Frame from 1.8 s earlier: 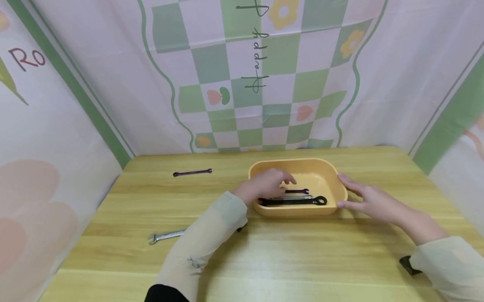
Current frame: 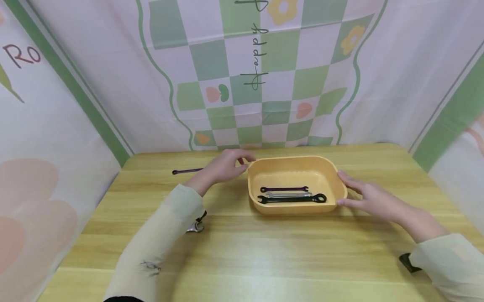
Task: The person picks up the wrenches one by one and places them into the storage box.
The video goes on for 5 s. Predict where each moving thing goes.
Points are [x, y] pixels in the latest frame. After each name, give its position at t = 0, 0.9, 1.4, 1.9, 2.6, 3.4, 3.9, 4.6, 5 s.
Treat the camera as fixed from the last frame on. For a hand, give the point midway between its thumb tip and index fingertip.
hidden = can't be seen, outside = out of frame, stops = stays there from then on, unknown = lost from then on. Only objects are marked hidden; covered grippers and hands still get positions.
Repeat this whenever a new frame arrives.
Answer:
left hand: [261, 163] [225, 164] [215, 165] [208, 169] [208, 172] [207, 176] stops

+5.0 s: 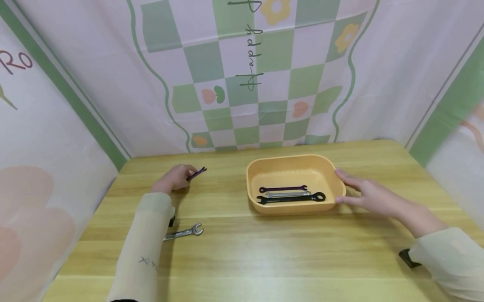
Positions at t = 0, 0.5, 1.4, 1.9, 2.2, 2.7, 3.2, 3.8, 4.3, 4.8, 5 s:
small purple wrench: [192, 176] [191, 177] [196, 177] [198, 176] [200, 176] [205, 177] [210, 177] [213, 174] [218, 173] [227, 172] [231, 172]
left hand: [202, 179] [202, 179] [207, 178] [211, 177] [214, 177] [219, 178] [224, 178] [226, 176] [229, 174] [236, 174] [240, 173]

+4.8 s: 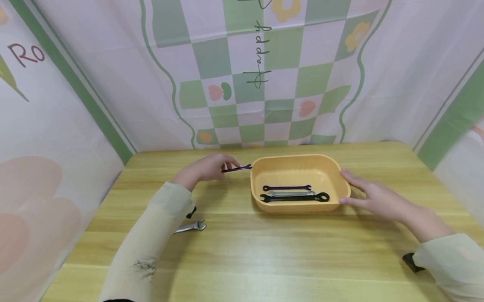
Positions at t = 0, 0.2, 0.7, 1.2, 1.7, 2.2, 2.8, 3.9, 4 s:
small purple wrench: [232, 169] [236, 169] [248, 166] [263, 165] [274, 165] [283, 169] [289, 174] [287, 178] [287, 179]
left hand: [241, 171] [245, 170] [257, 166] [271, 166] [281, 166] [290, 171] [298, 176] [299, 181] [297, 181]

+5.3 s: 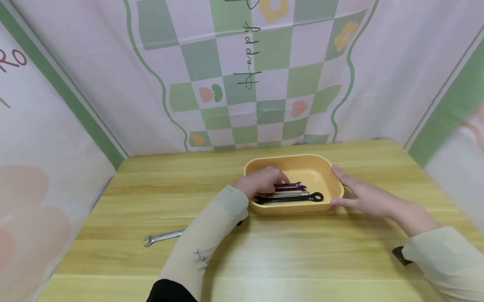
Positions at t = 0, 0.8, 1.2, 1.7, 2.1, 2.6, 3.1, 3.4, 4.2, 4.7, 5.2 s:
left hand: [291, 186] [289, 183] [289, 183] [290, 181] [293, 179] [290, 178] [284, 175] [277, 173] [249, 186] [238, 199] [225, 207]

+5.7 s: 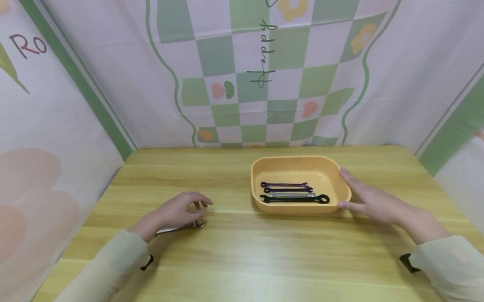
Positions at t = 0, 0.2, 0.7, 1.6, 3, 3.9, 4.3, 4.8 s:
silver open-end wrench: [178, 228] [178, 228] [178, 228] [175, 233] [177, 229] [184, 222] [189, 216] [195, 207]
left hand: [219, 210] [211, 213] [201, 221] [195, 225] [194, 221] [200, 215] [206, 209] [214, 202]

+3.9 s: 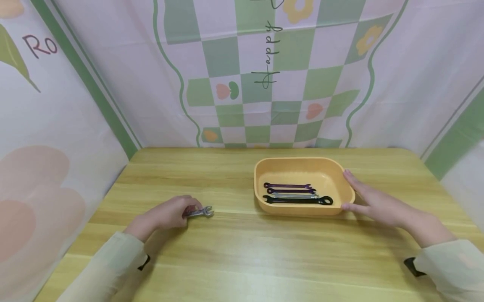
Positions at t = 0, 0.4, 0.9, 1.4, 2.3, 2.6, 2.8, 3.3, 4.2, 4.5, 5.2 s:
silver open-end wrench: [191, 215] [196, 208] [203, 200] [212, 189] [226, 179] [232, 176] [237, 175] [247, 173] [266, 173] [269, 174] [280, 174]
left hand: [203, 215] [209, 209] [217, 202] [225, 190] [241, 180] [246, 177] [250, 176] [260, 175] [277, 176] [281, 176] [294, 176]

